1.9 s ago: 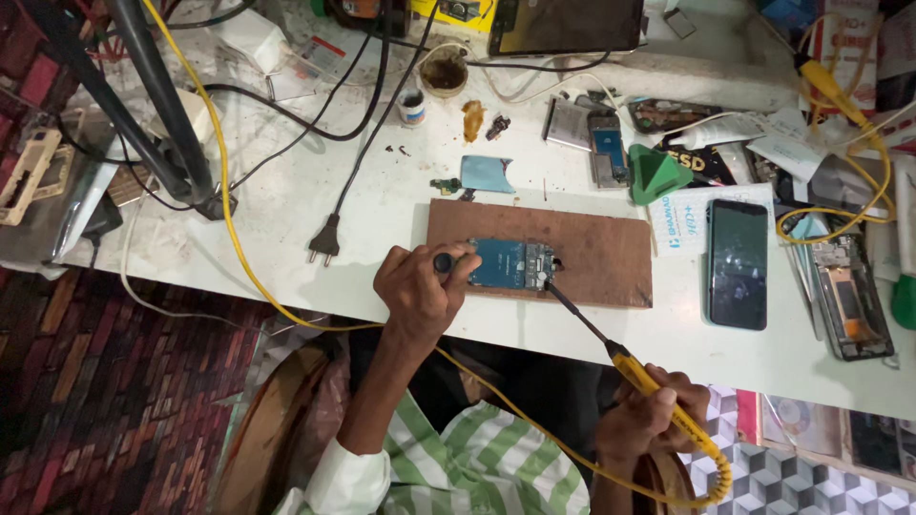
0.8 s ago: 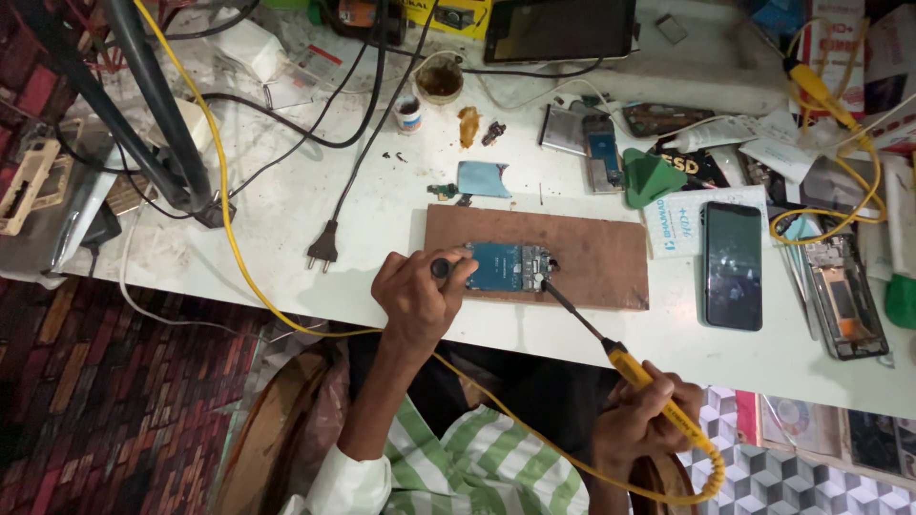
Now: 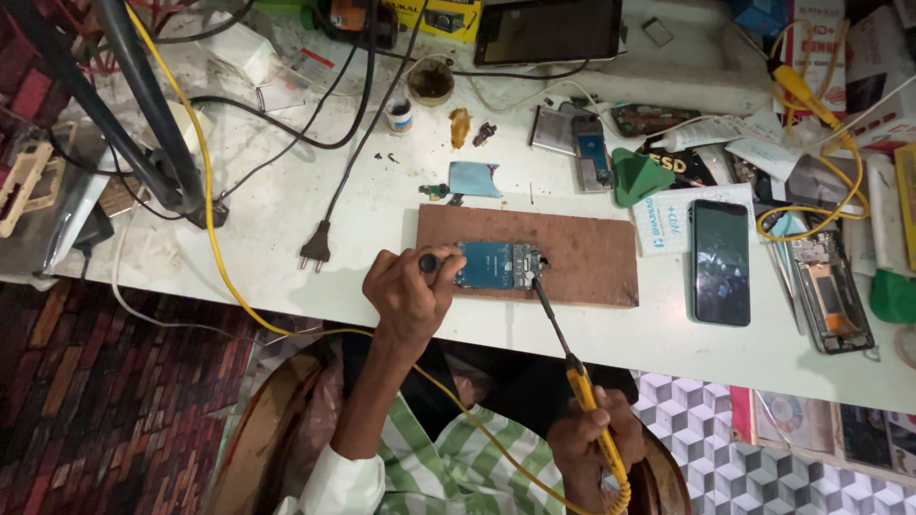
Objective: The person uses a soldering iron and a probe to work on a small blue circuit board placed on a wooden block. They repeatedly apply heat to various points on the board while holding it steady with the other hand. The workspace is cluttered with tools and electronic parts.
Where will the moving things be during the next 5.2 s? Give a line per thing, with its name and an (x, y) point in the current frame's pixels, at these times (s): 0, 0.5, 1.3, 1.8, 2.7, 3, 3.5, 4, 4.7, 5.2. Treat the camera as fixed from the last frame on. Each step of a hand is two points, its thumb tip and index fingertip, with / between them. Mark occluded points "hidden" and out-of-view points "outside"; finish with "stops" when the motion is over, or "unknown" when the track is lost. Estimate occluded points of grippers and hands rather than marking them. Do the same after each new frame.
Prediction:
yellow soldering iron: (581, 386) (590, 383) (631, 378) (627, 373) (646, 361) stops
right hand: (607, 414)/(609, 405) (618, 401)/(608, 396) (673, 398)/(645, 381) (667, 387)/(641, 376) (692, 376)/(678, 370) (698, 369)/(681, 362) (707, 383)/(690, 367) (694, 370)/(661, 369) (698, 383)/(679, 374) (702, 378)/(678, 368)

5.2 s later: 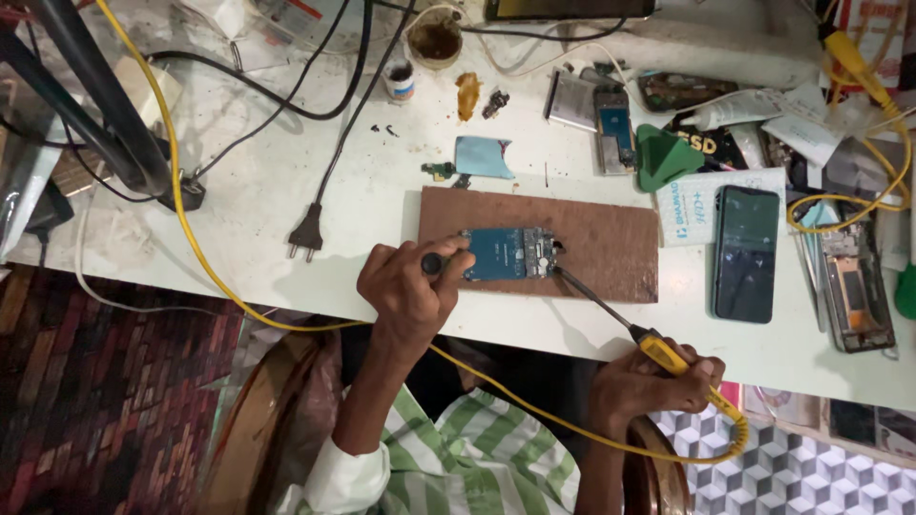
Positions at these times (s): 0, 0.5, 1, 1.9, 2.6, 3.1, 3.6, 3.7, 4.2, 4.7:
yellow soldering iron: (661, 353) (659, 351) (655, 347) (668, 347) (665, 337) (665, 336) (666, 337) (668, 338) (668, 334) (673, 326)
right hand: (717, 376)/(692, 364) (716, 371)/(690, 360) (702, 361)/(681, 360) (717, 369)/(697, 357) (718, 352)/(688, 346) (717, 347)/(688, 345) (722, 349)/(687, 348) (720, 349)/(684, 348) (718, 345)/(683, 348) (731, 334)/(691, 345)

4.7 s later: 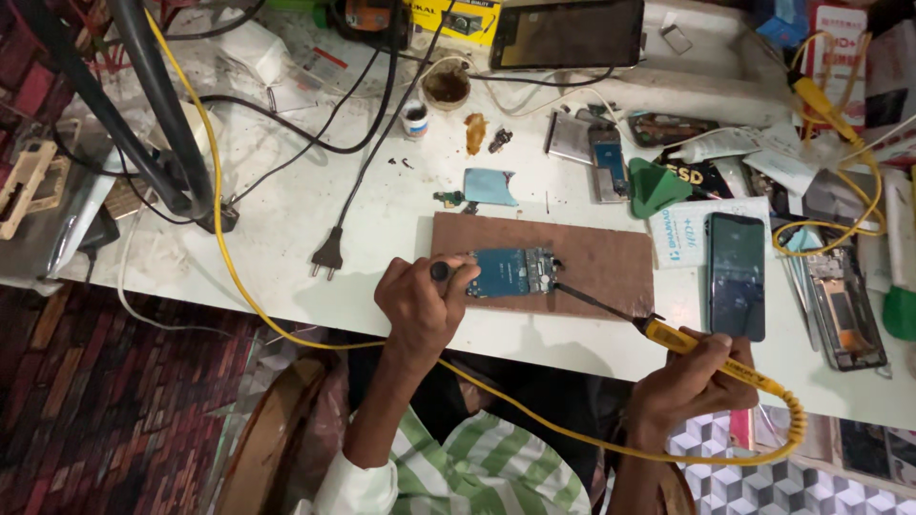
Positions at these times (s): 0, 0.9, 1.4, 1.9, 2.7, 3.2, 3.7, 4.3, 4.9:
yellow soldering iron: (670, 336) (620, 305) (613, 330) (634, 356) (669, 262) (580, 124) (568, 135) (571, 132) (576, 142)
black-handled probe tool: (441, 270) (431, 271) (434, 265) (442, 262) (453, 275) (467, 279) stops
small blue circuit board: (511, 272) (506, 264) (509, 273) (521, 280) (528, 288) (520, 279) stops
left hand: (476, 260)/(449, 266) (470, 258)/(446, 259) (465, 255)/(446, 261) (470, 259)/(465, 268) (485, 267)/(467, 277) (497, 274)/(476, 269) (503, 276)/(478, 274) (502, 273)/(476, 274) (501, 269)/(473, 276)
right hand: (723, 341)/(687, 353) (669, 298)/(664, 291) (647, 315)/(651, 313) (645, 340)/(639, 365) (707, 276)/(692, 273) (602, 137)/(589, 112) (586, 145)/(572, 127) (592, 137)/(580, 116) (605, 141)/(584, 137)

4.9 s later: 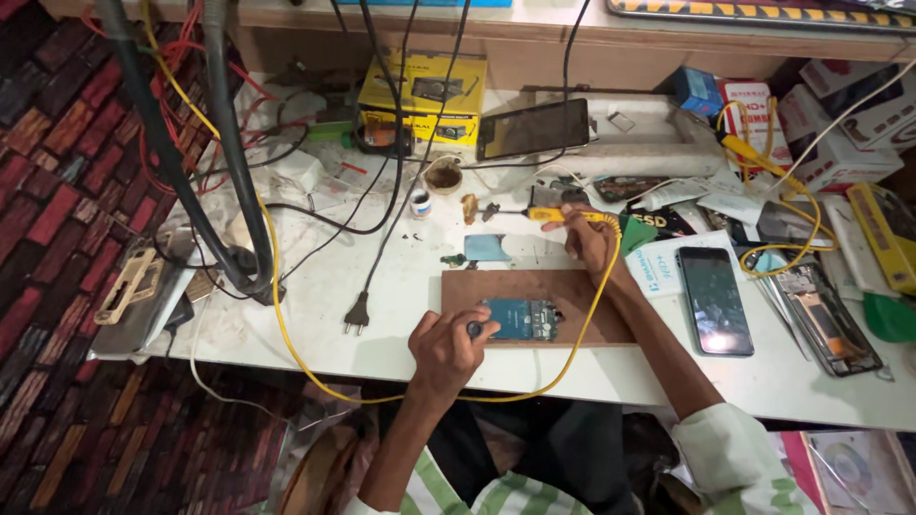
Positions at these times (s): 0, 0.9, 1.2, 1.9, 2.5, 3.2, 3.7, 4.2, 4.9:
yellow soldering iron: (545, 215) (690, 314) (681, 374) (673, 354) (671, 358) (669, 346) (656, 348) (650, 355) (645, 381)
black-handled probe tool: (474, 328) (468, 329) (461, 325) stops
right hand: (567, 210)/(551, 211) (734, 330)/(689, 327) (731, 374)/(691, 370) (723, 351)/(692, 356) (720, 355)/(689, 360) (718, 344)/(683, 349) (708, 345)/(677, 352) (710, 354)/(671, 358) (703, 406)/(677, 396)

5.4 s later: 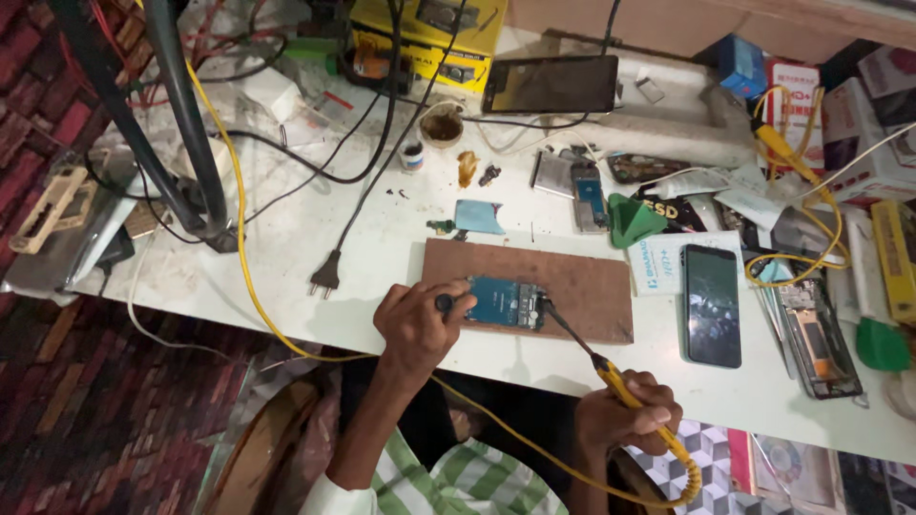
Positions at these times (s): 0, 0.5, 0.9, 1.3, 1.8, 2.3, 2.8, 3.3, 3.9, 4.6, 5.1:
yellow soldering iron: (614, 381) (606, 372) (644, 371) (622, 363) (615, 364) (643, 381) (643, 383) (637, 382) (638, 373) (637, 363) (638, 372)
black-handled probe tool: (444, 302) (444, 301) (441, 298) (443, 297) (446, 298) (448, 299) (449, 298) (447, 297) (451, 304) (436, 290) (432, 283)
left hand: (479, 292)/(446, 297) (475, 287)/(452, 294) (472, 285)/(451, 291) (474, 287)/(447, 292) (476, 285)/(451, 292) (477, 285)/(450, 291) (476, 282)/(452, 292) (478, 284)/(450, 288) (479, 285)/(454, 295) (464, 284)/(455, 285) (458, 278)/(448, 284)
right hand: (667, 408)/(639, 397) (642, 381)/(627, 376) (690, 379)/(665, 381) (669, 376)/(653, 375) (660, 381)/(650, 388) (692, 384)/(677, 393) (692, 389)/(677, 393) (690, 387)/(671, 388) (682, 369)/(667, 384) (664, 361)/(663, 371) (666, 370)/(667, 381)

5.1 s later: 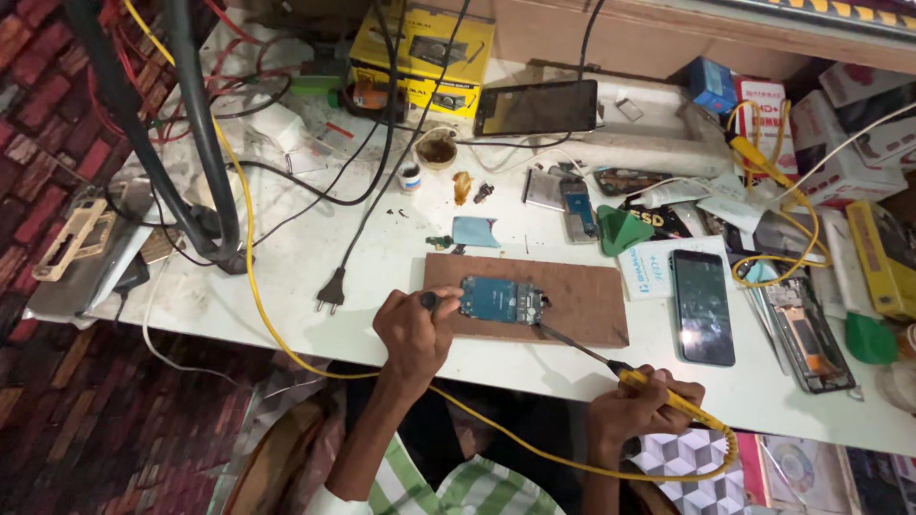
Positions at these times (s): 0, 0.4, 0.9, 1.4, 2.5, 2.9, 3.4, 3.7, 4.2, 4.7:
yellow soldering iron: (635, 379) (637, 383) (646, 387) (636, 377) (561, 193) (540, 189) (551, 193) (544, 200) (539, 188) (542, 193)
black-handled probe tool: (429, 299) (428, 287) (421, 293) (433, 297) (433, 282) (435, 281) (436, 277) stops
left hand: (454, 292)/(445, 300) (444, 287)/(450, 292) (441, 288)/(447, 288) (448, 293)/(456, 297) (453, 284)/(460, 288) (458, 282)/(462, 289) (453, 282)/(463, 285) (454, 281)/(465, 285) (454, 280)/(459, 282) (452, 279)/(455, 282)
right hand: (662, 375)/(664, 386) (670, 380)/(670, 391) (685, 382)/(677, 393) (672, 372)/(663, 384) (580, 195)/(571, 194) (552, 193)/(542, 183) (570, 198)/(562, 199) (564, 201)/(556, 201) (559, 192)/(547, 184) (564, 195)/(556, 197)

